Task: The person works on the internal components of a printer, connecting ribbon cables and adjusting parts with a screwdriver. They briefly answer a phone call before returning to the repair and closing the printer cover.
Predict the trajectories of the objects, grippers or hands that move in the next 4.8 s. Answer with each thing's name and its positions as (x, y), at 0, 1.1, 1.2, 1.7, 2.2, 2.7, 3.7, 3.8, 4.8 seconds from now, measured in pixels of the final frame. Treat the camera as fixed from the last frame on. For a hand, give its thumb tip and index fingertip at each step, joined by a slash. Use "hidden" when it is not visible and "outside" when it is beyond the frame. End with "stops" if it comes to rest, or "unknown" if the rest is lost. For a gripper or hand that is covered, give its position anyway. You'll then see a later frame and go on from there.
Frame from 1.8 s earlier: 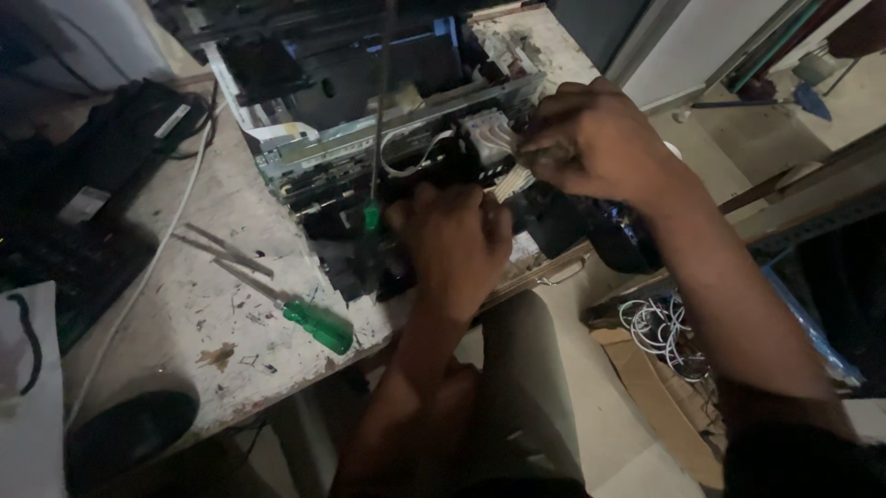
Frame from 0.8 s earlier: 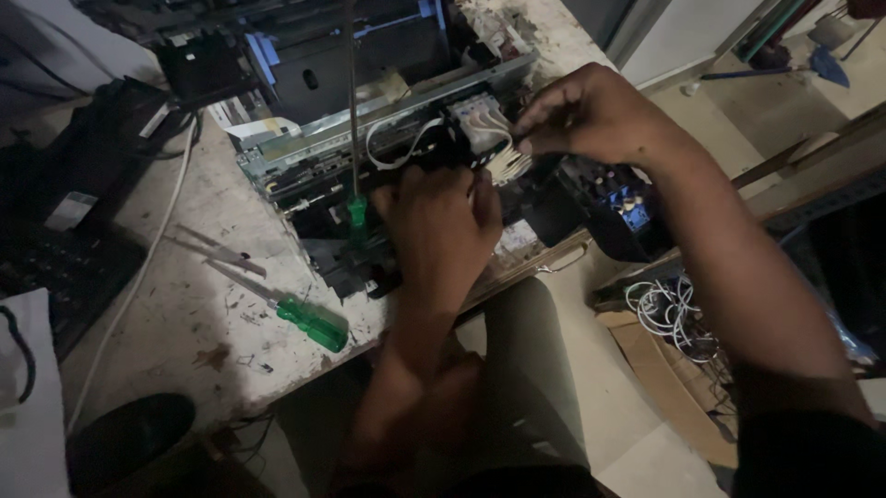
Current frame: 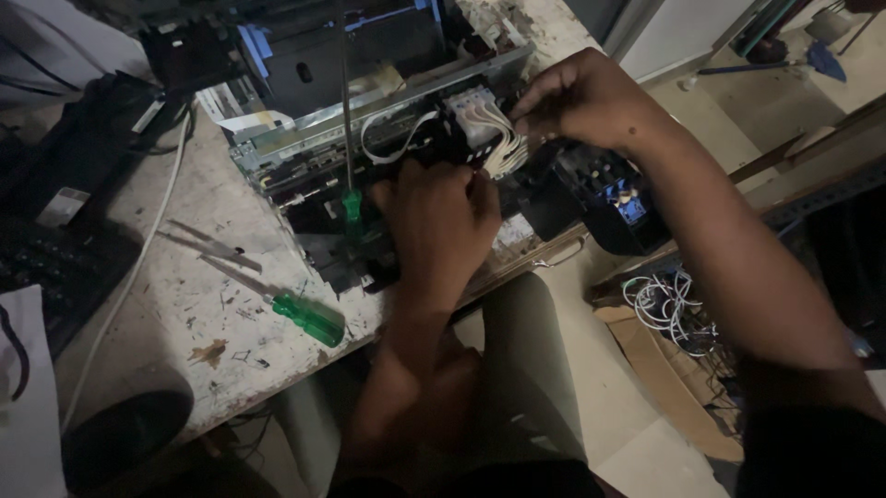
left hand: (485, 179)/(475, 196) (483, 174)/(472, 192) (486, 170)/(476, 194) (486, 155)/(483, 166) (494, 164)/(490, 182) (476, 169)/(466, 191) (470, 172)/(461, 187) (472, 173)/(461, 190) (461, 158)/(446, 176)
right hand: (521, 132)/(516, 118) (514, 140)/(506, 124) (507, 139)/(499, 124) (521, 155)/(506, 131) (551, 148)/(520, 128) (529, 149)/(513, 139) (511, 125)/(497, 115) (510, 128)/(497, 117) (520, 146)/(499, 99)

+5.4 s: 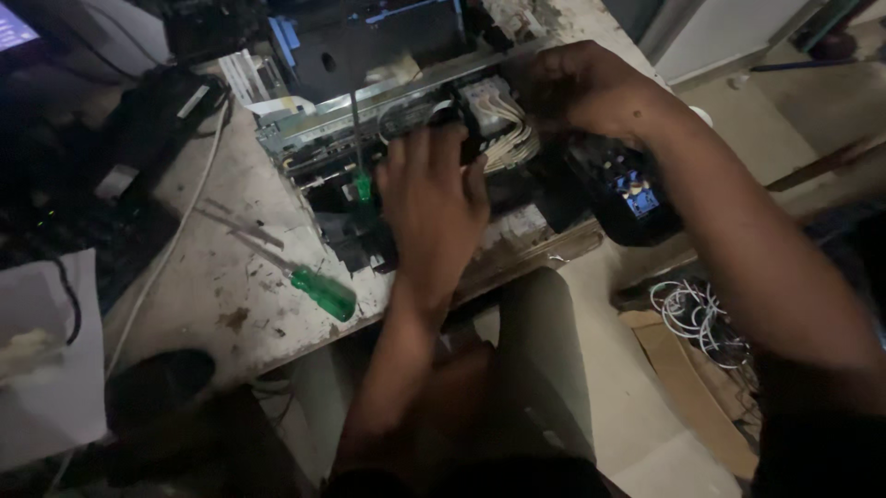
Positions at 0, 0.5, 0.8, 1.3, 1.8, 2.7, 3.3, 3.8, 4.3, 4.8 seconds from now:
bundle of white ink tubes: (509, 148) (499, 164) (502, 181) (566, 275) (566, 275) (566, 275) (566, 275) (566, 275) (571, 182) (568, 189)
translucent grey plastic strip: hidden hidden (408, 222) (408, 222) (338, 226) (369, 206) (402, 234) hidden hidden hidden
left hand: (478, 160)/(459, 131) (449, 273)/(442, 279) (375, 303)/(372, 312) (293, 257)/(286, 259) (291, 211)/(289, 221) (295, 191)/(313, 194) (364, 207)/(355, 224) (498, 167)/(493, 153) (499, 158)/(499, 134) (500, 158)/(504, 133)
right hand: (543, 126)/(523, 91) (535, 137)/(526, 107) (538, 147)/(537, 126) (472, 120)/(484, 103) (340, 67)/(359, 56) (337, 44)/(330, 45) (341, 63)/(348, 54) (528, 111)/(504, 68) (529, 114)/(514, 103) (538, 133)/(516, 116)

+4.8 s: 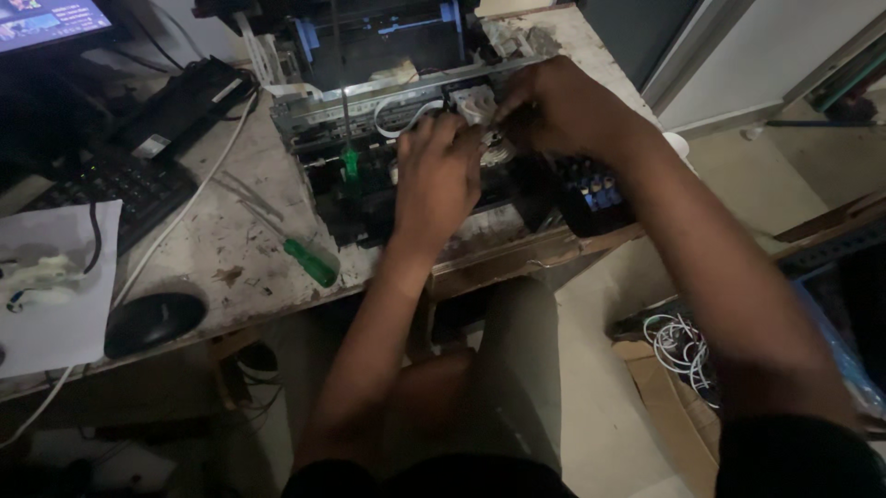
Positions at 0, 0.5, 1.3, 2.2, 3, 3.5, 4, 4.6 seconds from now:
bundle of white ink tubes: (496, 149) (506, 155) (499, 156) (483, 128) (477, 98) (478, 83) stops
right hand: (516, 137)/(497, 119) (519, 145)/(502, 131) (516, 135)/(501, 125) (515, 142)/(514, 123) (518, 142)/(514, 126) (516, 143)/(499, 127) stops

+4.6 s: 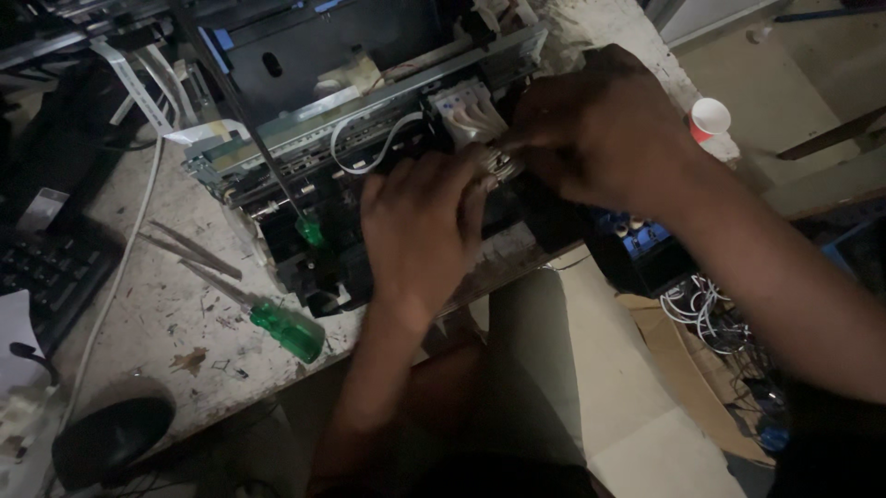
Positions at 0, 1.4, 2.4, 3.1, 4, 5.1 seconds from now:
left hand: (472, 185)/(477, 151) (489, 185)/(486, 133) (471, 184)/(472, 144) (480, 187)/(485, 146) (483, 184)/(480, 148) (479, 185)/(488, 137)
right hand: (528, 159)/(503, 149) (543, 166)/(517, 152) (524, 148)/(506, 132) (538, 169)/(505, 151) (536, 175)/(512, 152) (542, 178)/(504, 150)

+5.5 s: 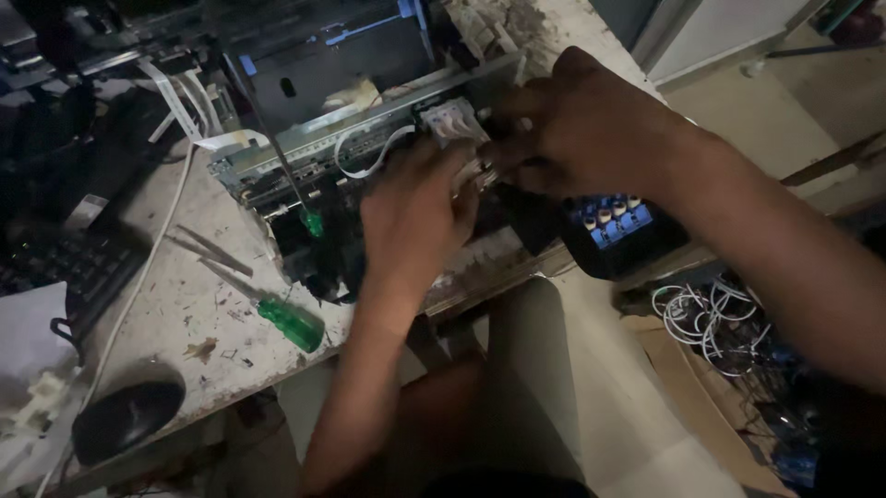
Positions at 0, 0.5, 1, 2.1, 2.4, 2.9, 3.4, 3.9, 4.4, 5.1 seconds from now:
left hand: (467, 183)/(471, 141) (460, 196)/(470, 157) (460, 192)/(467, 153) (473, 186)/(472, 142) (470, 193)/(470, 145) (462, 187)/(459, 159) (464, 189)/(467, 152) stops
right hand: (526, 181)/(489, 155) (514, 186)/(491, 161) (510, 176)/(493, 156) (514, 179)/(490, 156) (509, 173)/(487, 159) (511, 175)/(491, 158) (507, 172)/(494, 157) (507, 163)/(490, 153) (512, 178)/(494, 157) (514, 175)/(488, 156)

